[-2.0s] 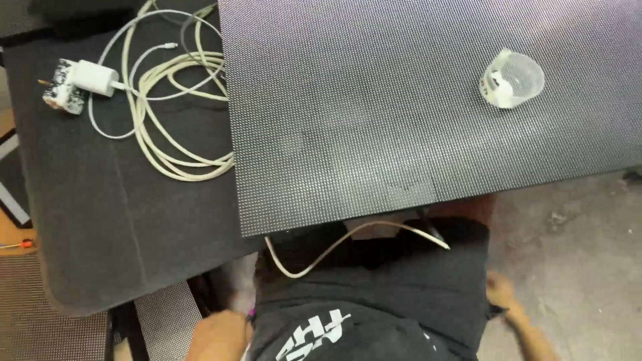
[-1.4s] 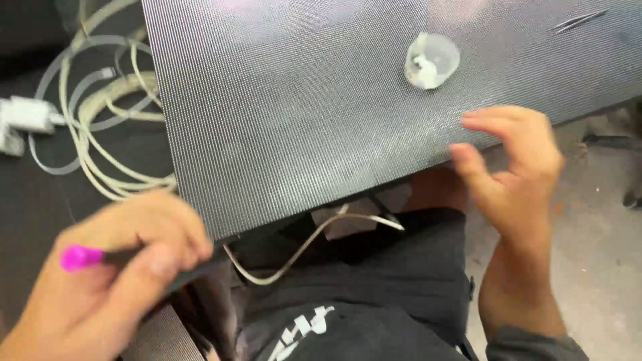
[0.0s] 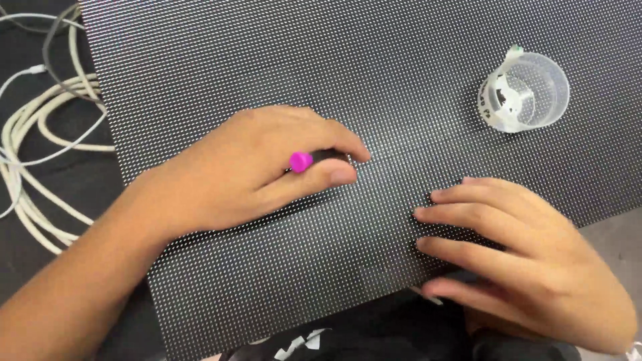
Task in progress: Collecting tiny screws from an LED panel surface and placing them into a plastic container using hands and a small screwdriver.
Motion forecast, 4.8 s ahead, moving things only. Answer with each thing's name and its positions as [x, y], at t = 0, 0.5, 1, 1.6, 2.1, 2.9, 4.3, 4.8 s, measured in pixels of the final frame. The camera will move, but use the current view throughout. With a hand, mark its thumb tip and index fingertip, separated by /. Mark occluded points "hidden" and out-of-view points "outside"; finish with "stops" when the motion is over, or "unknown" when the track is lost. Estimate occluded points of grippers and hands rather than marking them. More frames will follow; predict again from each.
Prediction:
small black screwdriver with magenta cap: [323, 155] [320, 119] [330, 124] [336, 124] [338, 124] [289, 115] [247, 152] [250, 145]
clear plastic cup of tiny screws: [523, 92] [523, 92] [523, 92] [523, 92] [523, 92] [523, 92] [523, 92] [506, 101]
left hand: [352, 171]/[367, 164] [332, 127]/[342, 119] [342, 139]/[349, 123] [347, 135]/[352, 122] [349, 132]/[357, 122] [316, 118]/[318, 113] [263, 147]/[285, 144] [244, 142]/[256, 139]
right hand: [430, 287]/[425, 239] [504, 131]/[564, 65] [481, 287]/[503, 205] [476, 261]/[479, 221] [460, 274]/[462, 226] [390, 308]/[370, 268] [418, 341]/[414, 262] [498, 144]/[552, 80]

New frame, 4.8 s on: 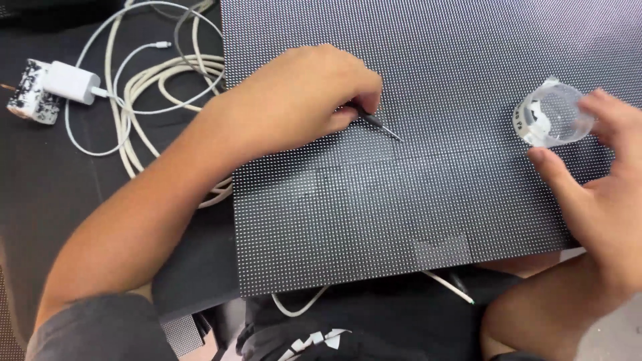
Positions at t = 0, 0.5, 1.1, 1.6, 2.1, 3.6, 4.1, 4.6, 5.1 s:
small black screwdriver with magenta cap: [361, 113] [364, 115] [379, 129] [362, 121] hidden [385, 121] stops
clear plastic cup of tiny screws: [552, 115] [498, 144] [433, 169] [415, 187] [406, 194] [399, 203] [393, 206] [390, 208] [386, 213]
left hand: [350, 114]/[362, 112] [345, 114]/[356, 116] [369, 121]/[376, 131] [357, 109]/[372, 95] [410, 153]/[409, 148] [396, 191]/[386, 191] [400, 186]/[394, 180] [387, 162]/[386, 166] [403, 164]/[424, 153]
right hand: [542, 148]/[591, 99] [499, 177]/[513, 166] [432, 201]/[437, 189] [429, 219]/[436, 199] [421, 227]/[432, 181] [408, 230]/[416, 206] [406, 235]/[416, 213] [406, 239]/[417, 214] [408, 240]/[420, 214]

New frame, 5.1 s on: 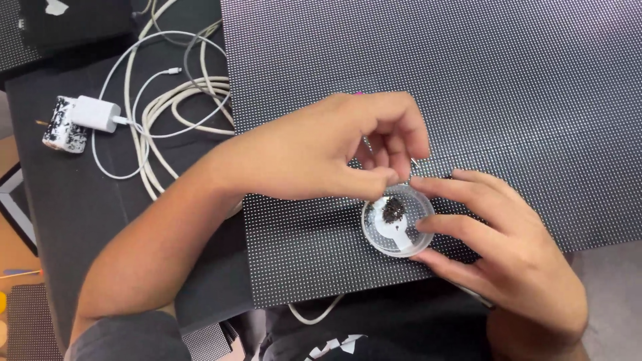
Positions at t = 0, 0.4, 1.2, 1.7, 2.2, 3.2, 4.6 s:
clear plastic cup of tiny screws: [398, 221] [404, 221] [411, 226] [416, 225] [414, 224] [423, 221] [428, 219]
left hand: [397, 180]/[418, 168] [362, 160]/[387, 132] [335, 161]/[335, 163] [348, 161]/[340, 172] [329, 169]/[346, 183] [408, 203]/[403, 209] [426, 214]/[437, 211]
right hand: [413, 254]/[425, 227] [423, 254]/[431, 230] [430, 259]/[434, 228] [430, 255]/[439, 228] [425, 259]/[436, 228] [414, 259]/[437, 183] [424, 273]/[438, 207]

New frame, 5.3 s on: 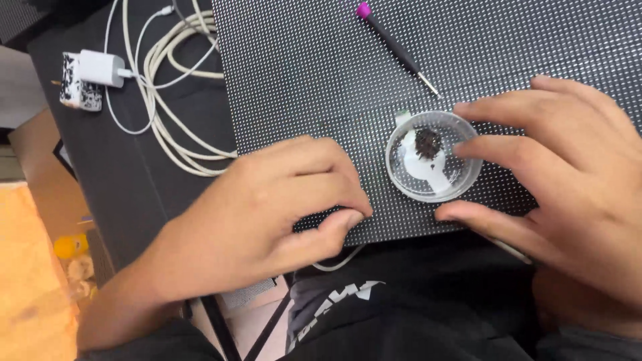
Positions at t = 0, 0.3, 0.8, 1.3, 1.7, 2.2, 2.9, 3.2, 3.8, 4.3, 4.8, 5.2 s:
clear plastic cup of tiny screws: [433, 156] [428, 159] [426, 159] [426, 159] [426, 159] [426, 159] [426, 159] [426, 159] [444, 155] [440, 164] [443, 167] [444, 168]
left hand: [359, 215]/[364, 217] [357, 234]/[361, 229] [349, 225]/[356, 226] [358, 230]/[355, 237] [369, 236]/[362, 236] [372, 238]/[362, 238] [356, 235]/[359, 230] [361, 210]/[364, 211] [434, 132]/[411, 150] [447, 164]/[450, 159] [450, 159]/[474, 154] [459, 158]/[466, 163]
right hand: [437, 213]/[460, 149] [436, 224]/[460, 151] [460, 298]/[486, 250] [418, 294]/[437, 272] [422, 290]/[438, 266] [426, 294]/[441, 267] [429, 295]/[441, 266] [460, 279]/[470, 240] [454, 208]/[488, 159] stops

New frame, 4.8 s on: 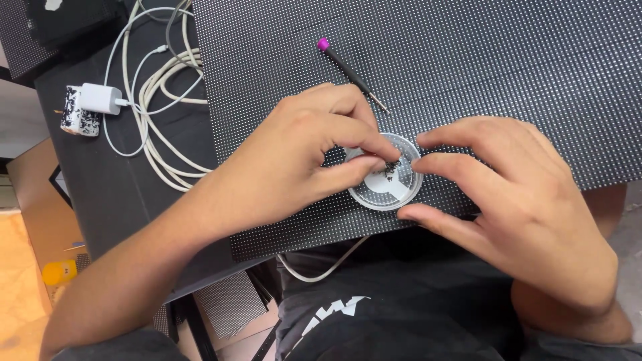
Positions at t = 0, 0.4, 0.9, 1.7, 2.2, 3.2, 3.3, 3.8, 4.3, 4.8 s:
left hand: [384, 162]/[402, 157] [385, 159]/[396, 165] [363, 156]/[386, 153] [392, 176]/[388, 161] [401, 171]/[396, 164] [377, 164]/[393, 170] [380, 165]/[397, 171] [277, 147]/[316, 157] [230, 217]/[236, 214] [251, 245]/[253, 237]
right hand: [399, 210]/[422, 170] [399, 210]/[422, 166] [399, 212]/[422, 164] [400, 211]/[423, 162] [405, 217]/[429, 165] [405, 217]/[424, 166] [405, 217]/[425, 166] [394, 217]/[410, 167] [387, 239]/[399, 198] [298, 313]/[301, 282]

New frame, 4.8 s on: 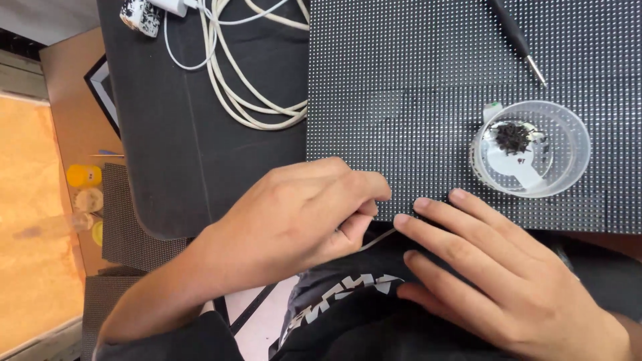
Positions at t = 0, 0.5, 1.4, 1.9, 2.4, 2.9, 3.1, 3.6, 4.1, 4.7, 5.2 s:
left hand: [361, 202]/[378, 195] [373, 206]/[397, 204] [400, 224]/[427, 213] [401, 229]/[439, 210] [383, 213]/[414, 198] [385, 213]/[419, 208] [388, 212]/[422, 207] [379, 169]/[414, 148] [569, 137]/[563, 130] [569, 130]/[545, 136] [599, 129]/[608, 127]
right hand: [398, 292]/[415, 260] [399, 279]/[421, 257] [410, 279]/[425, 251] [414, 278]/[429, 253] [413, 283]/[433, 257] [412, 284]/[429, 253] [413, 281]/[432, 253] [415, 289]/[438, 257] [500, 333]/[516, 297] [603, 296]/outside [617, 279]/outside

